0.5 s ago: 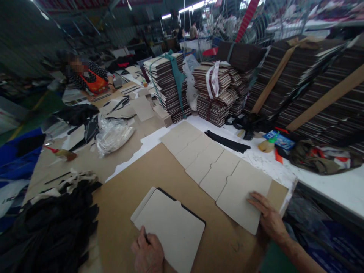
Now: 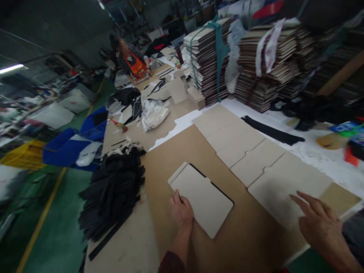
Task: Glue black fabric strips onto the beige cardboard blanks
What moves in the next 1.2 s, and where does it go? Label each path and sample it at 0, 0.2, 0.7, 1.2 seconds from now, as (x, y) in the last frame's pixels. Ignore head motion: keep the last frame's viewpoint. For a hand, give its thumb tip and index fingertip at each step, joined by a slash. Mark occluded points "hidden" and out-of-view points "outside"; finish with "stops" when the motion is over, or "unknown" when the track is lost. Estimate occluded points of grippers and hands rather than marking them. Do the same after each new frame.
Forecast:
beige cardboard blank: (202, 199) (202, 199) (193, 195) (184, 204)
left hand: (179, 198)/(175, 192) (179, 199)/(175, 192) (179, 196)/(174, 191) (175, 212)/(171, 205)
right hand: (294, 213)/(284, 197) (238, 206)/(232, 197) (211, 197)/(210, 184) (200, 204)/(200, 189)

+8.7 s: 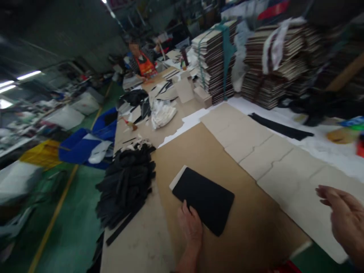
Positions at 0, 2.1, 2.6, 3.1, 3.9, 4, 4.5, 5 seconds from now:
black-backed beige cardboard blank: (204, 199) (192, 124) (190, 145) (188, 141) stops
black-backed beige cardboard blank: hidden (179, 178) (179, 178) (179, 178) (174, 175) (173, 174) (188, 150) (190, 152)
right hand: (301, 189)/(295, 187) (198, 141)/(190, 139) (197, 150)/(190, 151) (199, 159)/(194, 156) unknown

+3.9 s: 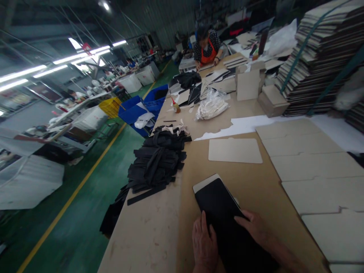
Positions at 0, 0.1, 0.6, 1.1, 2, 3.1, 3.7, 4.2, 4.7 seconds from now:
black-backed beige cardboard blank: (236, 205) (236, 205) (240, 163) (238, 165) stops
black-backed beige cardboard blank: hidden (225, 215) (225, 215) (225, 215) (218, 254) (233, 221) (239, 191) (238, 188) (238, 188)
black-backed beige cardboard blank: hidden hidden hidden hidden hidden outside outside outside (230, 249)
left hand: (206, 226)/(205, 212) (206, 225)/(205, 212) (205, 225)/(205, 213) (205, 224)/(205, 212) (197, 252)/(196, 235) (190, 263)/(191, 246) (187, 261)/(189, 245) (190, 268)/(190, 249) (189, 267)/(189, 249)

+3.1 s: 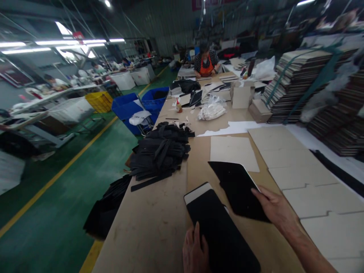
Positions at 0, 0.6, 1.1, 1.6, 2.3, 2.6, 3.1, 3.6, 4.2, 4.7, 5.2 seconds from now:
black-backed beige cardboard blank: (239, 190) (237, 176) (236, 173) stops
black-backed beige cardboard blank: (222, 235) (222, 235) (222, 235) (238, 211) (256, 184) (250, 199) (244, 198) stops
black-backed beige cardboard blank: hidden hidden hidden hidden (221, 234) (221, 234) (224, 240) (202, 250) (181, 258) (184, 257) (184, 253)
left hand: (197, 238)/(197, 223) (194, 236)/(196, 222) (198, 240)/(198, 225) (197, 240)/(196, 225) (200, 236)/(196, 224) (200, 236)/(196, 225) (199, 237)/(196, 225) (184, 245)/(181, 233) (170, 250)/(169, 238) stops
right hand: (253, 191)/(247, 188) (239, 189)/(228, 182) (232, 216)/(227, 210) unknown

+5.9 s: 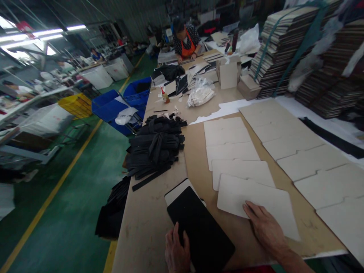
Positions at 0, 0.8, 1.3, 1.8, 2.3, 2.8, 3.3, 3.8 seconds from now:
black-backed beige cardboard blank: (256, 205) (252, 208) (247, 200) stops
black-backed beige cardboard blank: (201, 229) (201, 229) (198, 231) (216, 229) (255, 232) (253, 231) (252, 236) (225, 233)
right hand: (257, 217)/(243, 207) (246, 229)/(233, 214) (210, 224)/(208, 218) (229, 221)/(233, 232) (270, 256)/(249, 242) (266, 263)/(247, 247) (265, 271)/(248, 252) (202, 213)/(201, 202)

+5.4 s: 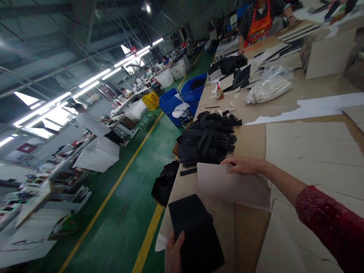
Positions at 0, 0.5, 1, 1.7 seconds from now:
black-backed beige cardboard blank: (196, 234) (212, 227) (226, 221) (230, 207)
right hand: (229, 172)/(220, 168) (215, 199)/(213, 191) (252, 218)/(254, 198) (252, 204)/(258, 195)

